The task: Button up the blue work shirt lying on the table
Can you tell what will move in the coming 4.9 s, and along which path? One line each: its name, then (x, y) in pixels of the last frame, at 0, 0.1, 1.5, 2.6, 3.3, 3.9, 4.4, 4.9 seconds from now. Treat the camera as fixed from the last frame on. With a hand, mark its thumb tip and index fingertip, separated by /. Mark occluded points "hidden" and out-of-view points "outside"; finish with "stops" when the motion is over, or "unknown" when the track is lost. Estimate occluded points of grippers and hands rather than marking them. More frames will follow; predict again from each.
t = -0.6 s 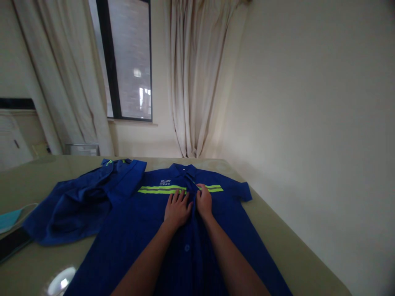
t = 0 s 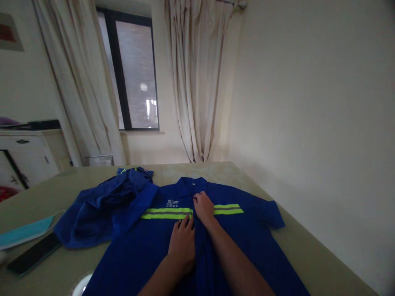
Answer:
blue work shirt with reflective stripes: (195, 238) (196, 237) (195, 236) (197, 234) (194, 223) (193, 214) (189, 210) (187, 209)
left hand: (196, 235)/(198, 225) (195, 221)/(197, 221) (189, 197)/(192, 196) (198, 263)/(206, 231) (195, 222)/(200, 206) (163, 192)/(165, 188) (154, 197)/(161, 192) (160, 202)/(162, 191)
right hand: (195, 197)/(193, 198) (195, 198)/(195, 201) (195, 197)/(193, 198) (199, 189)/(197, 188) (198, 205)/(196, 199) (194, 212)/(197, 200) stops

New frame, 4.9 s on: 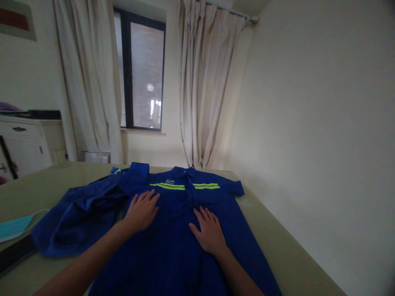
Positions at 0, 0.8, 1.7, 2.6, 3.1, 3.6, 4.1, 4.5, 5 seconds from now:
blue work shirt with reflective stripes: (183, 220) (184, 220) (183, 236) (181, 243) (182, 246) (177, 269) (188, 243) (162, 230) (112, 198)
left hand: (155, 209)/(157, 197) (180, 243)/(187, 228) outside/(188, 261) (157, 273)/(163, 266) (167, 286)/(172, 277) outside (192, 243)/(196, 228) (157, 178)/(171, 166) (100, 200)/(112, 194)
right hand: (191, 224)/(193, 210) (199, 217)/(196, 210) (207, 280)/(203, 261) (214, 280)/(208, 260) (233, 276)/(229, 262) (287, 289)/(279, 280) (251, 257)/(246, 250) (259, 254)/(255, 255) (250, 255)/(249, 260)

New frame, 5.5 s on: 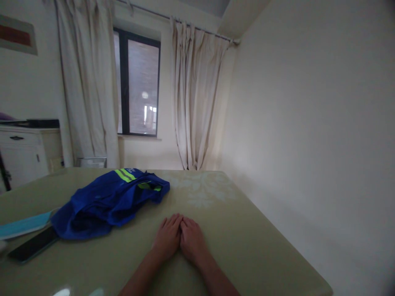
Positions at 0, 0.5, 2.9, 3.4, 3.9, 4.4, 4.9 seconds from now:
blue work shirt with reflective stripes: (116, 197) (116, 197) (193, 220) (203, 214) (180, 200) (183, 194) (177, 218)
left hand: (179, 230)/(184, 219) (179, 229)/(183, 218) (177, 207)/(173, 193) (166, 208)/(170, 205) (172, 206)/(173, 202) (160, 196)/(162, 197) (143, 217)/(144, 216)

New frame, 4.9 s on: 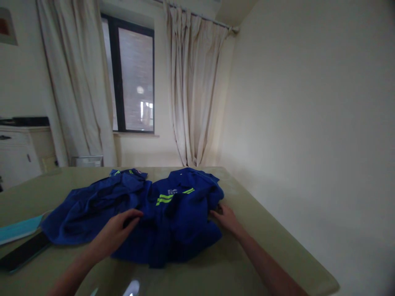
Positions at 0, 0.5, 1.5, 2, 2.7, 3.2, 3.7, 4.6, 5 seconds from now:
blue work shirt with reflective stripes: (177, 216) (184, 205) (189, 208) (184, 210) (187, 229) (187, 227) (186, 225) (186, 218) (186, 220)
left hand: (141, 217)/(143, 215) (146, 228)/(152, 223) (182, 201)/(185, 199) (173, 224)/(174, 212) (176, 282)/(182, 266) (185, 289)/(190, 262) (186, 256)/(191, 252) (181, 233)/(182, 231) (184, 237)/(184, 235)

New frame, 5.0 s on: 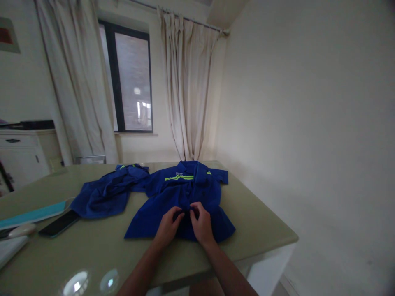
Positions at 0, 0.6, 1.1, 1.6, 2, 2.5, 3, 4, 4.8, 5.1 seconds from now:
left hand: (183, 212)/(183, 212) (183, 213)/(184, 212) (184, 218)/(188, 216) (183, 218)/(188, 219) (180, 215)/(184, 214) (182, 217)/(185, 218) (181, 220)/(186, 219) (181, 218)/(185, 216) (180, 219)/(179, 225) (179, 217)/(178, 225)
right hand: (191, 211)/(188, 207) (190, 213)/(185, 213) (190, 211)/(188, 212) (191, 210)/(188, 212) (188, 216)/(183, 218) (188, 215)/(184, 217) stops

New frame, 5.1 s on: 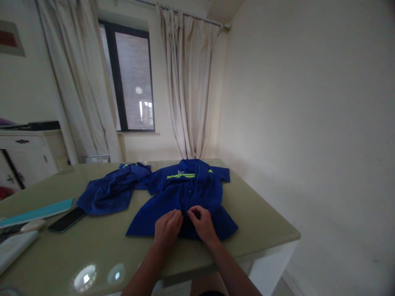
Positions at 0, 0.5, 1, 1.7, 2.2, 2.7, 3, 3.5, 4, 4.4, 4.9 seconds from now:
left hand: (180, 213)/(180, 222) (183, 214)/(185, 215) (185, 216)/(191, 212) (182, 218)/(191, 211) (185, 219)/(194, 212) (182, 217)/(188, 211) (183, 217)/(186, 212) (181, 220)/(186, 214) (185, 229)/(188, 228) (183, 235)/(191, 226) (186, 235)/(192, 235)
right hand: (189, 211)/(188, 214) (189, 210)/(188, 214) (190, 212)/(188, 216) (189, 213)/(187, 217) (190, 213)/(190, 215) (188, 216)/(186, 209) (190, 214)/(185, 211) (183, 220)/(186, 211) (191, 224)/(190, 218) (198, 235)/(191, 234) (192, 213)/(194, 203)

